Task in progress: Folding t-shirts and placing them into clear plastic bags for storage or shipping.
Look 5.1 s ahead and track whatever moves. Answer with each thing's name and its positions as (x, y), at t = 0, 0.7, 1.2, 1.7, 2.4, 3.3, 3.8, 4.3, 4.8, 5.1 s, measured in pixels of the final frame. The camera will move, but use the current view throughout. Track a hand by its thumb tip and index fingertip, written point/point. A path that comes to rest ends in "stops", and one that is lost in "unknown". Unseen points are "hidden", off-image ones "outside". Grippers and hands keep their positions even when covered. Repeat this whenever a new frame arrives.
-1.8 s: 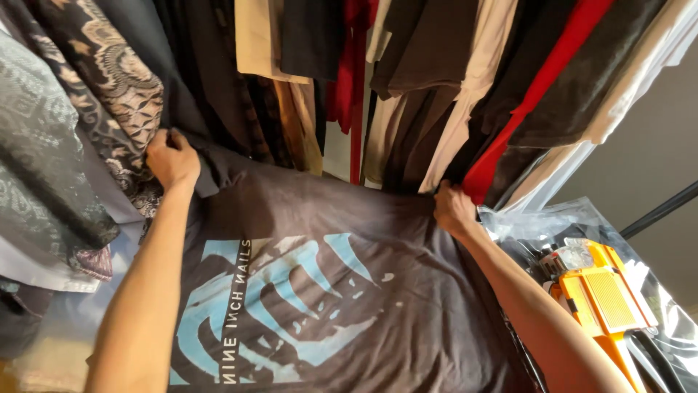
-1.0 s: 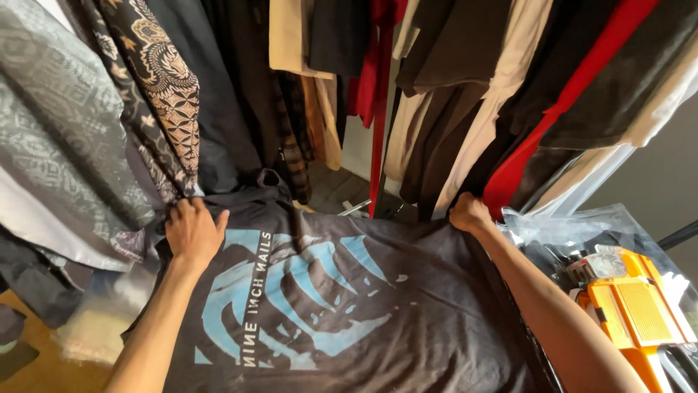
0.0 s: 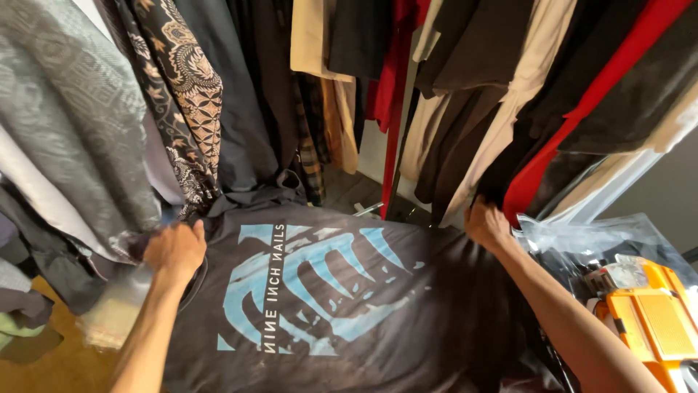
dark gray Nine Inch Nails t-shirt: (354, 289) (353, 290) (346, 294) (347, 304) (348, 282) (343, 284) stops
left hand: (198, 221)/(182, 233) (183, 255)/(158, 262) outside outside (215, 290)/(184, 317) (164, 326)/(152, 327) (167, 321)/(161, 334) (161, 313)/(157, 320) (176, 305)/(168, 328) (162, 288)/(157, 288)
right hand: (466, 208)/(478, 203) (497, 390)/(489, 351) (538, 391)/(524, 358) outside/(502, 373) (495, 334)/(517, 311) (510, 303)/(518, 296) (517, 345)/(548, 338) (539, 294)/(546, 293) (503, 297)/(534, 285) (545, 276)/(548, 271)

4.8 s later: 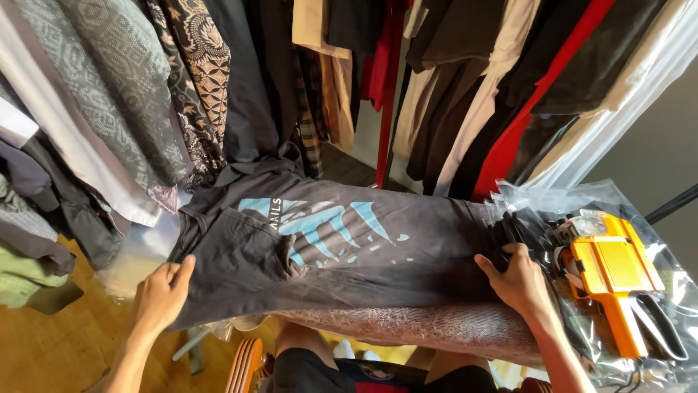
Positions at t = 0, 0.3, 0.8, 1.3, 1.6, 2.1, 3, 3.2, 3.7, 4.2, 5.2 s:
dark gray Nine Inch Nails t-shirt: (338, 249) (339, 245) (340, 252) (340, 251) (340, 252) (345, 251) (342, 250) (343, 249) (336, 261) (332, 279) (340, 246)
left hand: (190, 261)/(182, 282) (179, 241)/(174, 243) (204, 236)/(183, 264) (208, 221)/(198, 226) (192, 273)/(178, 292) (186, 256)/(174, 276) (196, 247)/(197, 221) (183, 297)/(197, 278) (301, 207)/(298, 199) (321, 203)/(313, 201) (283, 163)/(276, 154)
right hand: (481, 259)/(509, 249) (515, 236)/(518, 232) (393, 249)/(406, 236) (289, 234)/(300, 240) (300, 228)/(307, 228) (288, 232)/(307, 230) (281, 258)/(277, 249) (279, 306)/(268, 291) (392, 201)/(393, 202) (404, 216)/(398, 214) (430, 168)/(445, 153)

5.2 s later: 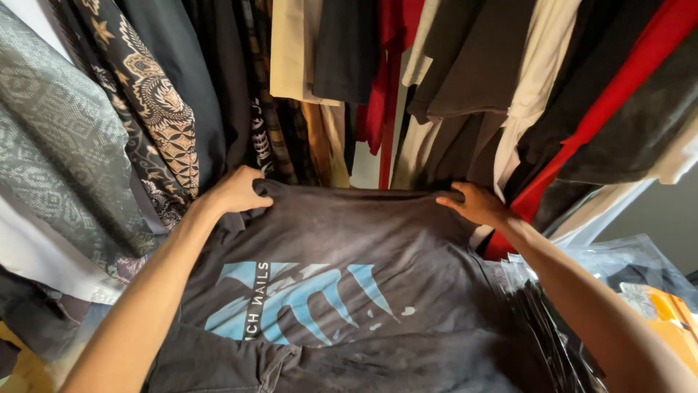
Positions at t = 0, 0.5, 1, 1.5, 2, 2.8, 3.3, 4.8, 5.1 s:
left hand: (270, 202)/(262, 191) (228, 245)/(232, 222) (212, 340)/(219, 313) (231, 241)/(227, 253) (203, 244)/(187, 249) (187, 278)/(183, 276) (175, 285)/(181, 287) (219, 230)/(213, 249) (225, 252)/(203, 257)
right hand: (438, 201)/(453, 184) (478, 244)/(479, 228) (497, 290)/(491, 284) (433, 234)/(452, 228) (427, 242)/(441, 231) (224, 336)/(226, 304) (226, 299)/(233, 295) (286, 263)/(293, 263) (301, 260)/(307, 250)

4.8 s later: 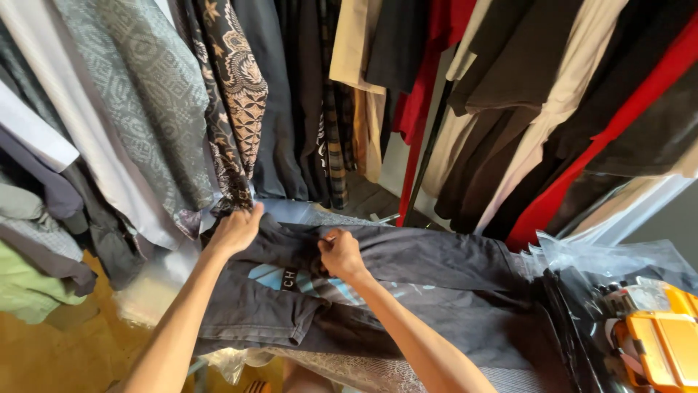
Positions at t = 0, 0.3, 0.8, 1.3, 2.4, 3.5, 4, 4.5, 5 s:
dark gray Nine Inch Nails t-shirt: (369, 293) (373, 291) (361, 287) (362, 282) (366, 278) (353, 279) (360, 283) (364, 282) (366, 279)
left hand: (260, 204)/(251, 223) (263, 225)/(242, 227) (255, 213)/(248, 210) (242, 201)/(231, 207) (260, 243)/(242, 242) (177, 282)/(172, 287) (195, 260)/(185, 274) (236, 256)/(219, 260) (285, 279)/(270, 241)
right hand: (317, 243)/(323, 244) (330, 242)/(337, 233) (471, 219)/(482, 224) (497, 219)/(502, 225) (485, 286)/(502, 289) (508, 358)/(492, 324) (501, 336)/(500, 320) (315, 274)/(327, 269) (317, 285)/(317, 254)

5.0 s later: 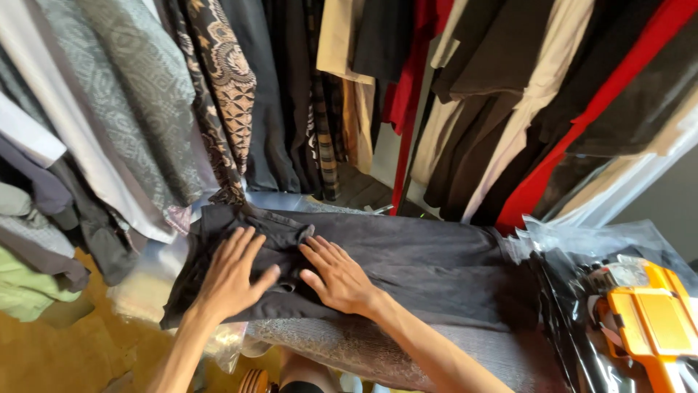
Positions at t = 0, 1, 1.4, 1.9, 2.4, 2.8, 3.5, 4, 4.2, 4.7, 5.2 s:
dark gray Nine Inch Nails t-shirt: (354, 267) (351, 268) (347, 270) (338, 268) (335, 268) (318, 262) (305, 260) (308, 260) (308, 258) (308, 261) (314, 263)
left hand: (275, 270)/(259, 234) (260, 285)/(247, 234) (277, 271)/(259, 231) (495, 250)/(487, 238) (477, 244)/(487, 242) (458, 226)/(452, 227) (403, 222)/(406, 219) (418, 251)/(390, 238) (422, 252)/(408, 258) (404, 254)/(392, 267) (430, 312)/(407, 305)
right hand: (306, 274)/(305, 244) (521, 326)/(538, 335) (541, 330)/(547, 331) (508, 316)/(535, 323) (498, 317)/(517, 321) (456, 317)/(466, 304) (412, 334)/(412, 321) (446, 281)/(459, 302) (446, 280)/(457, 297) (438, 291)/(461, 285) (443, 312)/(451, 299)

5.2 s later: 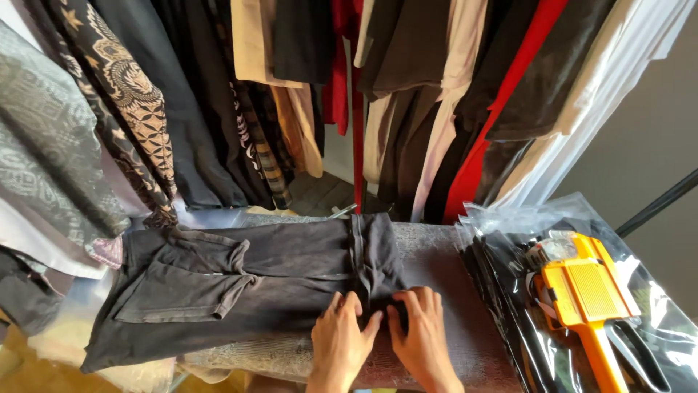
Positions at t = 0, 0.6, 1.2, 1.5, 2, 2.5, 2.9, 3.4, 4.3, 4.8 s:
dark gray Nine Inch Nails t-shirt: (253, 282) (251, 280) (252, 281) (251, 280) (247, 282) (249, 277) (249, 279) (253, 279) (265, 282) (272, 282)
left hand: (378, 312)/(356, 309) (344, 304)/(345, 311) (349, 315)/(351, 312) (344, 335)/(344, 320) (359, 219)/(348, 224) (343, 212)/(334, 226) (343, 232)/(333, 231) (369, 269)/(350, 239) (143, 268)/(114, 287) (166, 253)/(141, 254)
right hand: (392, 310)/(398, 295) (398, 311)/(405, 307) (391, 324)/(393, 314) (389, 338)/(385, 325) (381, 223)/(391, 236) (376, 216)/(391, 227) (371, 212)/(382, 218) (366, 229)/(378, 210) (378, 254)/(397, 252) (391, 259)/(401, 250)

